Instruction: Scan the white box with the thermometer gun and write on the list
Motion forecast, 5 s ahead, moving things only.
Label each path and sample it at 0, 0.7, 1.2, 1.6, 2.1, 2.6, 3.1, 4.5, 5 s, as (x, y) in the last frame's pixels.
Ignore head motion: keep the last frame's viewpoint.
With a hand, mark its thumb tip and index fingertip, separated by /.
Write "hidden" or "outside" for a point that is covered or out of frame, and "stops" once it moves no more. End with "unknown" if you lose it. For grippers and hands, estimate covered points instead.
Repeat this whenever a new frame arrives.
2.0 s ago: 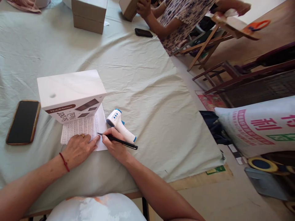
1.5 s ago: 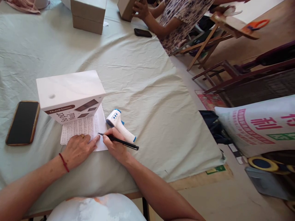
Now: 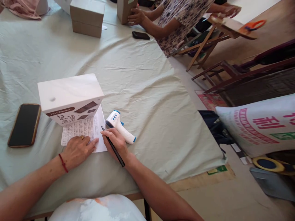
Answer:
white Su-per Meal box: (71, 100) (70, 101) (71, 102) (77, 105) (77, 105) (78, 105) (77, 105) (72, 102) (67, 95)
white and blue thermometer gun: (119, 126) (115, 123) (111, 134) (99, 134) (99, 134) (99, 134) (106, 139) (113, 135) (114, 124)
black pen: (113, 147) (99, 144) stops
left hand: (95, 146)/(97, 140) (70, 119)/(62, 108) (70, 120)/(59, 108) (73, 121)/(66, 109) (73, 123)/(66, 111) (74, 123)/(67, 113) (76, 124)/(67, 115) (74, 123)/(63, 115) (70, 118)/(59, 107)
right hand: (106, 137)/(99, 134) (115, 129)/(118, 117) (106, 144)/(103, 141) (98, 143)/(95, 142) (96, 142)/(94, 140) (96, 142)/(95, 142) (102, 147)/(100, 143) (108, 138)/(109, 133) (112, 132)/(116, 123)

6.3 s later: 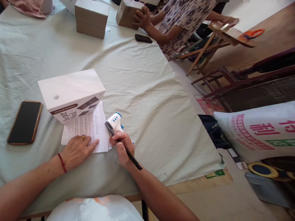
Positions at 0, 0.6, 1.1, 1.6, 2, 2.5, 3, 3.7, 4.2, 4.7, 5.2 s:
black pen: (125, 149) (119, 145) (117, 145) (118, 145) (118, 145) (119, 145) (119, 144) (122, 144) (120, 144) (104, 146) (102, 147)
left hand: (91, 146)/(97, 141) (94, 146)/(97, 141) (95, 145)/(97, 140) (95, 146)/(97, 140) (95, 146)/(97, 140) (95, 145)/(97, 140) (95, 145)/(98, 140) (95, 145)/(97, 140) (95, 145)/(98, 140) (78, 133)/(76, 134) (72, 119)/(64, 110)
right hand: (116, 143)/(111, 138) (104, 138)/(103, 140) (104, 138)/(103, 142) (105, 137)/(104, 141) (104, 137)/(104, 142) (106, 137)/(105, 141) (106, 137)/(105, 141) (107, 137)/(107, 141) (107, 137)/(107, 142) (108, 138)/(100, 132) (117, 132)/(120, 120)

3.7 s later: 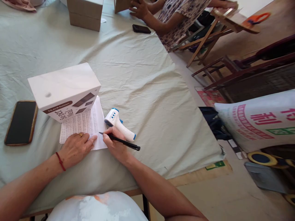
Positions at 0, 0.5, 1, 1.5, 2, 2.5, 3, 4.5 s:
white Su-per Meal box: (65, 92) (65, 92) (65, 92) (66, 93) (78, 101) (80, 106) (80, 106) (60, 95)
white and blue thermometer gun: (118, 124) (118, 124) (118, 124) (114, 121) (118, 133) (101, 138) (101, 140) (119, 135)
black pen: (120, 141) (119, 141) (103, 144) (100, 144) stops
left hand: (93, 143)/(96, 138) (93, 142)/(96, 137) (75, 132)/(72, 133) (69, 117)/(60, 109) (72, 121)/(65, 110) (75, 122)/(70, 110) (77, 125)/(68, 110) (66, 118)/(52, 108)
right hand: (105, 134)/(106, 138) (105, 134)/(105, 139) (106, 135)/(97, 129) (115, 129)/(118, 116) (116, 144)/(108, 140) (99, 144)/(96, 140) (99, 144)/(95, 141) (109, 134)/(107, 140)

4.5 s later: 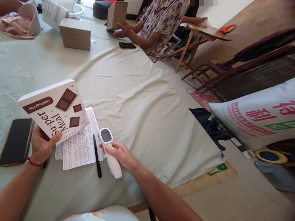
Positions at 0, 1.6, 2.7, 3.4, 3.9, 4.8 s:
white and blue thermometer gun: (109, 150) (108, 132) (106, 137) stops
black pen: (97, 156) (97, 156) hidden (113, 156) stops
left hand: (62, 133)/(49, 124) (64, 132)/(46, 125) (90, 160)/(91, 154) stops
right hand: (104, 147)/(103, 153) (106, 138)/(112, 131) unknown

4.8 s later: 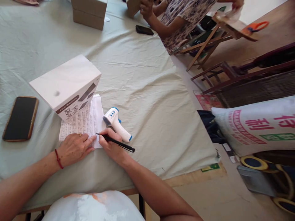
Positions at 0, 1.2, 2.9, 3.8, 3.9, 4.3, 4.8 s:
white Su-per Meal box: (67, 87) (67, 87) hidden (77, 103) stops
white and blue thermometer gun: (116, 123) (116, 123) (116, 123) (103, 134) (102, 133) stops
black pen: (116, 142) (117, 141) (103, 162) stops
right hand: (102, 135)/(101, 138) (103, 135)/(103, 138) (111, 133)/(104, 124) (104, 140)/(97, 140) (102, 139)/(95, 139) (102, 138)/(95, 140) (101, 141)/(95, 139)

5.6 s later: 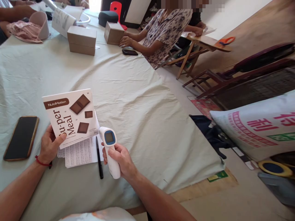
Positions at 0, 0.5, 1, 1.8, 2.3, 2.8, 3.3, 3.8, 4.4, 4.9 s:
white Su-per Meal box: (71, 117) (70, 117) (69, 117) (70, 110) stops
white and blue thermometer gun: (110, 148) (111, 147) (109, 145) (108, 134) (110, 137) stops
black pen: (99, 158) (99, 158) (99, 158) (99, 158) (99, 151) (118, 163) (116, 156) (128, 150) (127, 151) (124, 153)
left hand: (67, 133)/(62, 127) (67, 133)/(60, 129) (66, 134)/(61, 126) (67, 132)/(58, 124) (84, 153)/(85, 151) (87, 156)/(90, 150) (86, 155)/(90, 150) (91, 164)/(90, 148) (89, 159)/(86, 161) (91, 163)/(89, 162)
right hand: (106, 150)/(103, 150) (107, 149)/(104, 148) (105, 145)/(103, 144) (106, 144)/(106, 137) (101, 154)/(94, 146) (108, 157)/(98, 151) (98, 151)/(98, 152) (109, 143)/(109, 143) (109, 144)/(109, 143) (106, 147)/(105, 146)

